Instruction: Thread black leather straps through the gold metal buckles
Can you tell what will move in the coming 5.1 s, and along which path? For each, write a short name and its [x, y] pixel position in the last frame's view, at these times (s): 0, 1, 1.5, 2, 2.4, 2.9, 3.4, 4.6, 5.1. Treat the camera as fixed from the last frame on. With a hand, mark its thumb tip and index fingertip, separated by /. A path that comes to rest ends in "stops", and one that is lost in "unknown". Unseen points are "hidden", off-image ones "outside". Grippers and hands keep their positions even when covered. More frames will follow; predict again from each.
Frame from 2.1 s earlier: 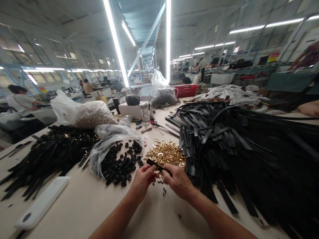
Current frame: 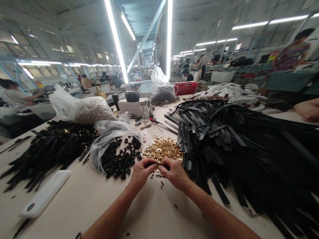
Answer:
black leather strap: [159, 166] [161, 174] [160, 159] [161, 148] [161, 146] [158, 149] [159, 151] [154, 155] [156, 156]
small black keeper loop: hidden hidden hidden hidden hidden [140, 160] [148, 158] [157, 164] hidden
left hand: [159, 166]/[157, 163] [159, 177]/[158, 174] [157, 164]/[157, 167] [161, 166]/[162, 171] [139, 158]/[141, 157] [139, 163]/[139, 163] [150, 160]/[149, 162] [157, 166]/[155, 161] [160, 171]/[158, 166]
right hand: [160, 167]/[162, 171] [162, 173]/[167, 175] [157, 167]/[158, 168] [159, 163]/[154, 161] [161, 163]/[157, 163] [160, 163]/[159, 168] [160, 163]/[159, 168] [160, 167]/[160, 173] [161, 174]/[161, 176]

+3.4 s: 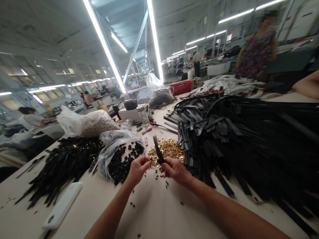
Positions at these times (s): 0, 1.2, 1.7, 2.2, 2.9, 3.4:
black leather strap: [159, 152] [155, 156] [158, 158] [158, 155] [152, 160] [150, 159]
small black keeper loop: [151, 160] [159, 164] hidden hidden [158, 164] [160, 163]
left hand: [152, 162]/[151, 164] [158, 166]/[157, 162] [163, 170]/[161, 167] [164, 171]/[163, 167] [155, 160]/[159, 162] [158, 162]/[160, 160]
right hand: [161, 163]/[161, 168] [162, 167]/[163, 173] [165, 174]/[165, 176] unknown

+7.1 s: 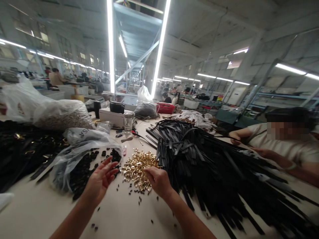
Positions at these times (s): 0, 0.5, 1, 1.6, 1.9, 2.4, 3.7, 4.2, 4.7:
black leather strap: hidden hidden hidden [161, 146] [150, 164] [149, 182] [160, 174] [152, 188] [153, 188]
left hand: [112, 166]/[112, 158] [137, 174]/[137, 167] [137, 173]/[137, 169] [138, 174]/[138, 171] [134, 169]/[135, 164] [132, 169]/[133, 168] [144, 186]/[142, 186] [144, 188]/[143, 190] [148, 188]/[149, 184]
right hand: [147, 173]/[143, 172] [165, 166]/[162, 167] [163, 152]/[162, 153] [165, 152]/[163, 149] [157, 169]/[153, 166] [156, 186]/[152, 186] [175, 157]/[180, 150] [148, 191]/[147, 186] [151, 189]/[152, 192]

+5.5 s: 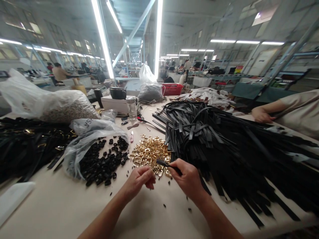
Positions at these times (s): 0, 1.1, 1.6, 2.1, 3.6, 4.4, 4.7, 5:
black leather strap: [169, 166] [160, 165] [159, 165] [161, 162] [159, 163] [157, 164] [156, 166] [160, 169]
small black keeper loop: hidden hidden hidden [140, 158] [150, 162] [150, 163] [154, 166] hidden
left hand: [153, 171]/[155, 183] [152, 164]/[151, 169] unknown
right hand: [169, 167]/[169, 169] [157, 167]/[159, 170] [157, 168]/[162, 168] [159, 165]/[161, 166] [157, 164]/[159, 166] [157, 165]/[158, 168] [157, 167]/[159, 170] [155, 172]/[154, 155]

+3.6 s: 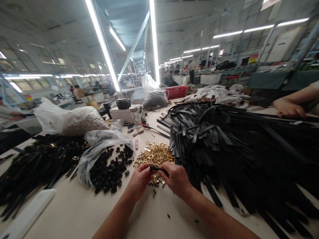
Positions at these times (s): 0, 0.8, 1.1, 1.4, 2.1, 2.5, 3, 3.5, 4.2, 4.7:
black leather strap: [161, 170] [159, 171] [158, 173] [161, 175] [159, 175] [165, 163] [162, 165] [162, 166] [171, 184] [172, 185]
gold metal buckle: hidden hidden hidden hidden hidden hidden hidden [141, 162] [151, 164] [153, 165]
left hand: [152, 168]/[151, 166] [153, 169]/[151, 167] [155, 170]/[154, 170] [157, 174]/[155, 173] [149, 170]/[148, 171] [131, 164]/[133, 164] [137, 165]/[138, 163] [141, 164]/[142, 165] [148, 163]/[149, 163] [150, 166]/[151, 162]
right hand: [159, 170]/[162, 173] [159, 171]/[160, 174] [159, 173]/[162, 177] [157, 179]/[155, 161] [158, 176]/[159, 179] [164, 165]/[165, 168] [163, 167]/[163, 170] [162, 168]/[162, 171] [159, 171]/[159, 175] [159, 172]/[159, 174]

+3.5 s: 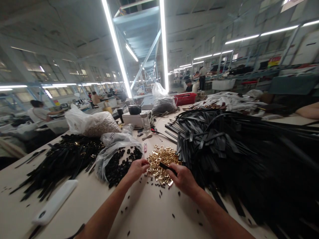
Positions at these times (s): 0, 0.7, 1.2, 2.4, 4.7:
black leather strap: [168, 169] [176, 185] [177, 186] [181, 187] [169, 172]
gold metal buckle: [149, 164] [158, 165] [160, 166] [165, 172] [166, 171]
left hand: [150, 166]/[150, 167] [156, 164]/[157, 164] [157, 167]/[158, 164] [165, 173]/[164, 168] unknown
right hand: [168, 170]/[168, 173] [165, 172]/[165, 176] [165, 173]/[165, 175] [166, 173]/[169, 180] [167, 175]/[168, 175]

